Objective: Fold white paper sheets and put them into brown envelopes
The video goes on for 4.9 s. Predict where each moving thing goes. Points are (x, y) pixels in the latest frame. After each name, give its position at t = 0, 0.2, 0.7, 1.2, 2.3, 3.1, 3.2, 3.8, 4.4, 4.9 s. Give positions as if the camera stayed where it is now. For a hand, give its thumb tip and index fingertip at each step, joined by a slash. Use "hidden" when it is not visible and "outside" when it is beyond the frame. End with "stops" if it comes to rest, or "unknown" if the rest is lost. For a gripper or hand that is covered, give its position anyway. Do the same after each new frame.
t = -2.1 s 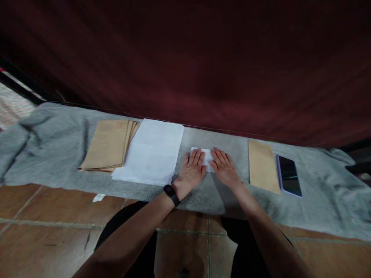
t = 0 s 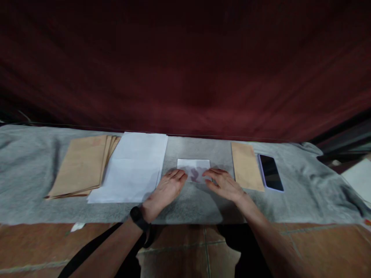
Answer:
folded white paper: (194, 171) (193, 171) (194, 171) (193, 170) (194, 170) (195, 171) (195, 171) (194, 171) (193, 170) (204, 152)
left hand: (182, 180)/(187, 179) (182, 181)/(188, 176) (186, 182)/(191, 168) (197, 178)/(193, 164) (196, 180)/(193, 164) (188, 178)/(181, 163) (188, 178)/(181, 163) (188, 178)/(182, 163) (182, 182)/(189, 174) (185, 165)/(180, 147)
right hand: (207, 180)/(202, 178) (204, 174)/(199, 170) (197, 177)/(195, 164) (201, 177)/(198, 164) (199, 180)/(198, 166) (209, 176)/(209, 164) (211, 174)/(210, 162) (200, 180)/(200, 166) (200, 185)/(200, 167) (207, 165)/(201, 162)

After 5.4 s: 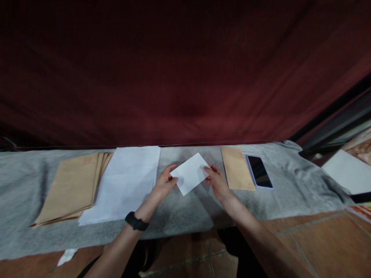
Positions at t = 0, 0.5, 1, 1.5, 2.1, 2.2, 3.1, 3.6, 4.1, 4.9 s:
folded white paper: (191, 174) (190, 179) (188, 179) (188, 178) (190, 179) (190, 180) (182, 184) (181, 185) (182, 185) (186, 190)
brown envelope: (70, 186) (70, 186) (70, 186) (70, 186) (70, 186) (70, 186) (70, 186) (71, 186) (33, 167) (166, 163)
left hand: (180, 178)/(178, 167) (175, 177)/(176, 162) (179, 176)/(180, 165) (190, 186)/(181, 172) (190, 187)/(181, 172) (190, 187)/(181, 172) (178, 192)/(177, 179) (82, 182)/(53, 186) (59, 177)/(52, 172) (172, 176)/(166, 174)
right hand: (204, 169)/(203, 168) (207, 176)/(205, 167) (188, 183)/(187, 171) (193, 182)/(192, 170) (205, 180)/(207, 168) (203, 179)/(204, 165) (190, 186)/(189, 173) (190, 186)/(189, 173) (189, 186)/(188, 174) (188, 173)/(185, 171)

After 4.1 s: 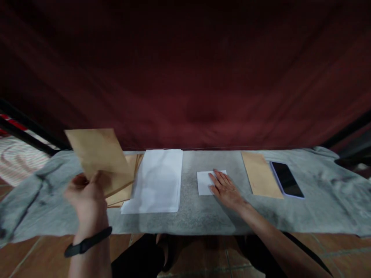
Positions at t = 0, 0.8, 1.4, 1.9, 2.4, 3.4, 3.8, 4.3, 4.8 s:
folded white paper: (212, 183) (223, 185) (223, 185) (223, 185) (223, 185) (201, 186) (198, 189) (203, 187) (207, 184)
brown envelope: (101, 161) (193, 164) (203, 166) (200, 175) (194, 178) (165, 176) stops
left hand: (115, 170)/(109, 166) (197, 176)/(192, 174) (206, 180)/(202, 182) (207, 193)/(206, 165) (197, 191)/(201, 167) (176, 191)/(170, 164) (204, 189)/(203, 174) (216, 203)/(208, 182) (213, 199)/(210, 183)
right hand: (212, 187)/(210, 176) (213, 175)/(209, 173) (218, 171)/(216, 170) (220, 176)/(217, 175) (214, 178)/(213, 176) (210, 190)/(206, 177) (214, 190)/(206, 179) (215, 187)/(211, 174) (223, 183)/(221, 171)

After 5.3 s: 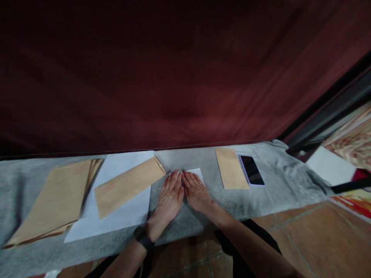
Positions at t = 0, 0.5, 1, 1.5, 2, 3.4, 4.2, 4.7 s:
folded white paper: (187, 182) (194, 181) (197, 183) (193, 184) (195, 193) (193, 193) (195, 192) (192, 190)
right hand: (184, 188)/(181, 175) (186, 186)/(187, 174) (186, 186)/(188, 173) (185, 187)/(187, 174) (186, 189)/(187, 176) (188, 191)/(188, 178) (186, 190)/(185, 179) (195, 188)/(196, 175)

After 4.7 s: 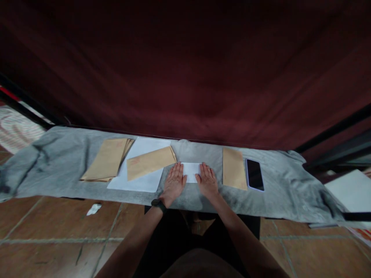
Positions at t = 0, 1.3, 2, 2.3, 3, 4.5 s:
right hand: (197, 176)/(200, 165) (200, 184)/(200, 173) (208, 169)/(206, 169) (209, 169)/(207, 164) (194, 182)/(192, 171) (205, 166)/(200, 167)

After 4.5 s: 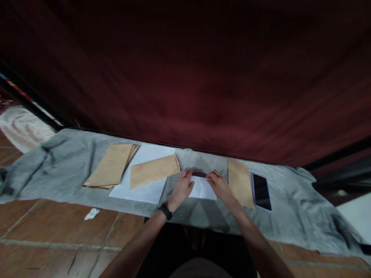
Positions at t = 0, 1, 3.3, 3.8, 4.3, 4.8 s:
brown envelope: (155, 171) (155, 171) (184, 200) (163, 193) (159, 194) (160, 193)
left hand: (192, 180)/(194, 172) (172, 178)/(167, 158) (176, 208)/(192, 188) (164, 200)/(166, 179) (159, 203)/(161, 180) (162, 201)/(161, 179)
right hand: (210, 179)/(205, 179) (199, 197)/(198, 185) (197, 203)/(195, 196) (209, 193)/(217, 185) (216, 187)/(215, 187) (214, 187)/(213, 189)

